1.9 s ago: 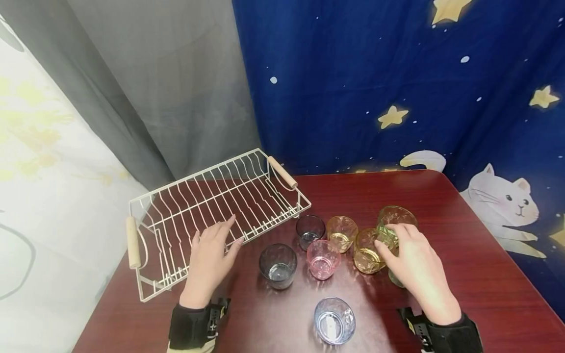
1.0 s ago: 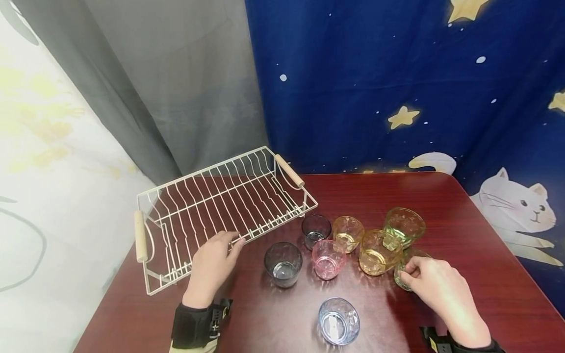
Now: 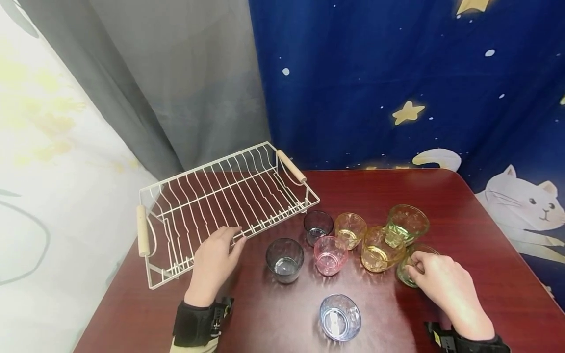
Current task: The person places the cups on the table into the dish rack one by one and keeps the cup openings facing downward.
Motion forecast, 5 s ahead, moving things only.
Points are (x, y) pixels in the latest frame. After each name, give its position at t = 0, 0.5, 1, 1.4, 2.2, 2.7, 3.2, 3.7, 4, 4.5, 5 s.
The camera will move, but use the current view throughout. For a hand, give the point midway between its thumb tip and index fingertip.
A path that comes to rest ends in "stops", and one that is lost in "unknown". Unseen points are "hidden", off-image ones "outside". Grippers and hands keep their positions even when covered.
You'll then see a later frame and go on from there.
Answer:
small green glass cup: (417, 268) (429, 254) (413, 234) (363, 234) (323, 246) (317, 244) (311, 240) (265, 225) (231, 211) (192, 193) (173, 189)
left hand: (248, 233) (247, 233) (256, 229) (285, 236) (317, 241) (315, 241) (304, 230) (264, 216) (231, 203) (193, 183) (175, 177)
right hand: (414, 269) (428, 255) (418, 238) (374, 240) (338, 252) (335, 253) (332, 256) (362, 240) (379, 237) (376, 245) (374, 255)

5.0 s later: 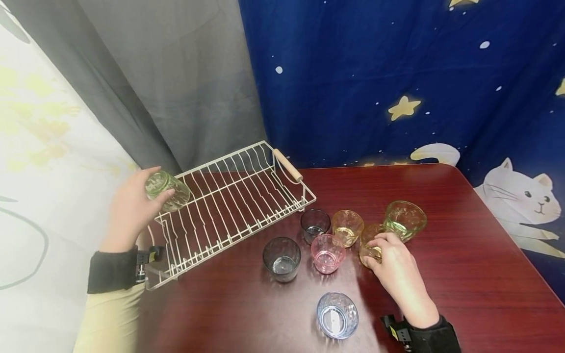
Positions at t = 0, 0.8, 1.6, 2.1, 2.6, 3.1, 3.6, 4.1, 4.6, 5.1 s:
small green glass cup: (168, 191) (165, 203) (167, 206) stops
tall amber glass cup: (377, 245) (377, 245) (377, 245) (376, 245) (379, 246) (384, 234) (359, 226) (336, 229) (317, 235) (314, 236)
left hand: (170, 179) (167, 198) (171, 198) (173, 196) (173, 188) (186, 184) (218, 200) (259, 216) (295, 226) (306, 232)
right hand: (371, 252) (373, 254) (372, 253) (373, 253) (380, 246) (387, 237) (372, 233) (359, 238) (346, 246) (340, 251)

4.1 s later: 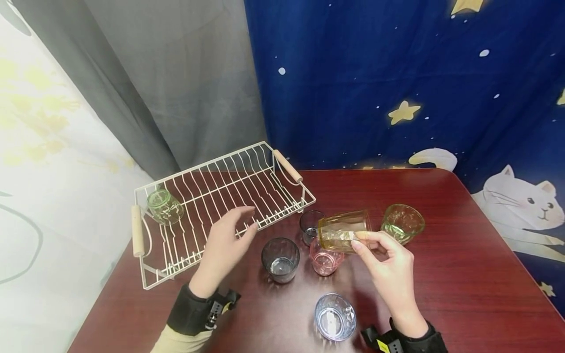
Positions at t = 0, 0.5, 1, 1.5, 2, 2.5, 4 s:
tall amber glass cup: (344, 231) (327, 237) (322, 239) (319, 239) (315, 237) (302, 233) (206, 183)
left hand: (260, 216) (296, 227) (306, 233) (303, 231) (298, 228) (288, 221) (205, 169)
right hand: (359, 240) (346, 247) (340, 252) (337, 253) (332, 255) (325, 257) (327, 296)

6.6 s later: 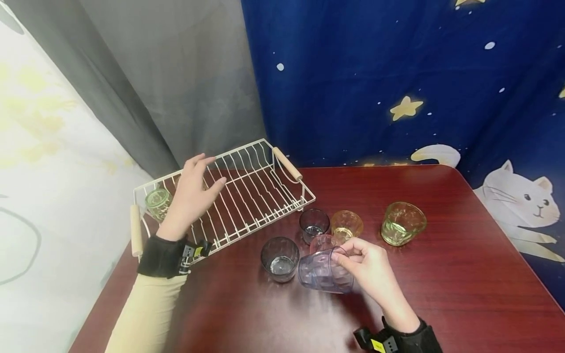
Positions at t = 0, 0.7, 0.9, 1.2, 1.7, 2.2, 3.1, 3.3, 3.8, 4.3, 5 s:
blue glass cup: (328, 272) (324, 257) (324, 256) (321, 256) (320, 259) (318, 258) (314, 252) (309, 248) (264, 202) (239, 184) (225, 174)
left hand: (223, 169) (268, 203) (289, 221) (308, 239) (314, 252) (308, 246) (304, 235) (299, 229) (260, 193) (240, 172) (227, 165)
right hand: (339, 256) (343, 246) (341, 247) (339, 248) (334, 249) (330, 250) (324, 248) (326, 248) (345, 237) (373, 223) (389, 220)

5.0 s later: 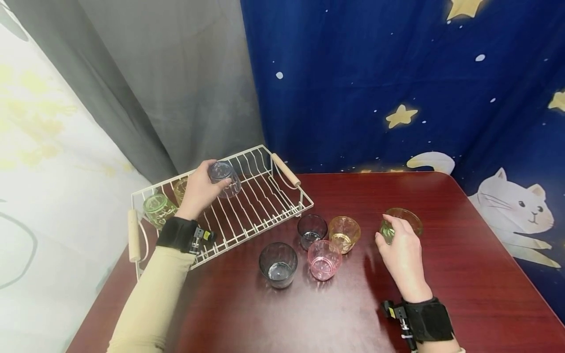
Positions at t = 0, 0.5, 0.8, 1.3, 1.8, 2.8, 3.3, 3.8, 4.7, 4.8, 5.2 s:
large green glass cup: (401, 227) (401, 227) (401, 227) (400, 227) (399, 228) (397, 220) (384, 222) (355, 226) (324, 238) (323, 239) (316, 242)
left hand: (226, 170) (223, 171) (226, 174) (228, 177) (226, 176) (243, 172) (256, 200) (275, 220) (300, 234) stops
right hand: (386, 225) (389, 228) (389, 228) (391, 229) (391, 229) (398, 217) (392, 223) (372, 228) (348, 248) (346, 249) (339, 254)

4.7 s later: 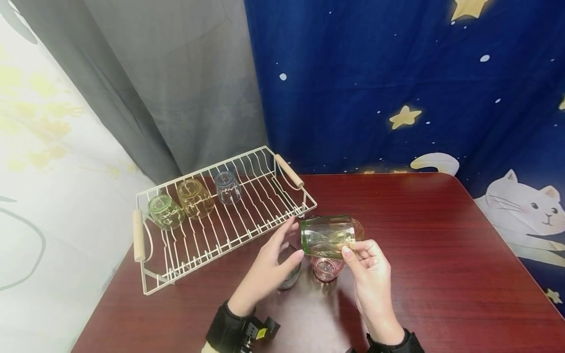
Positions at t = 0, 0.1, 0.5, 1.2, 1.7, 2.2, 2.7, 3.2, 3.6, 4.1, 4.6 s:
large green glass cup: (328, 237) (326, 238) (318, 241) (313, 240) (305, 236) (281, 215) (262, 183) (255, 176) stops
left hand: (303, 234) (303, 234) (303, 233) (298, 229) (293, 221) (278, 197) (262, 166) (257, 161) stops
right hand: (352, 249) (350, 250) (343, 254) (336, 254) (326, 257) (325, 260) (321, 271) stops

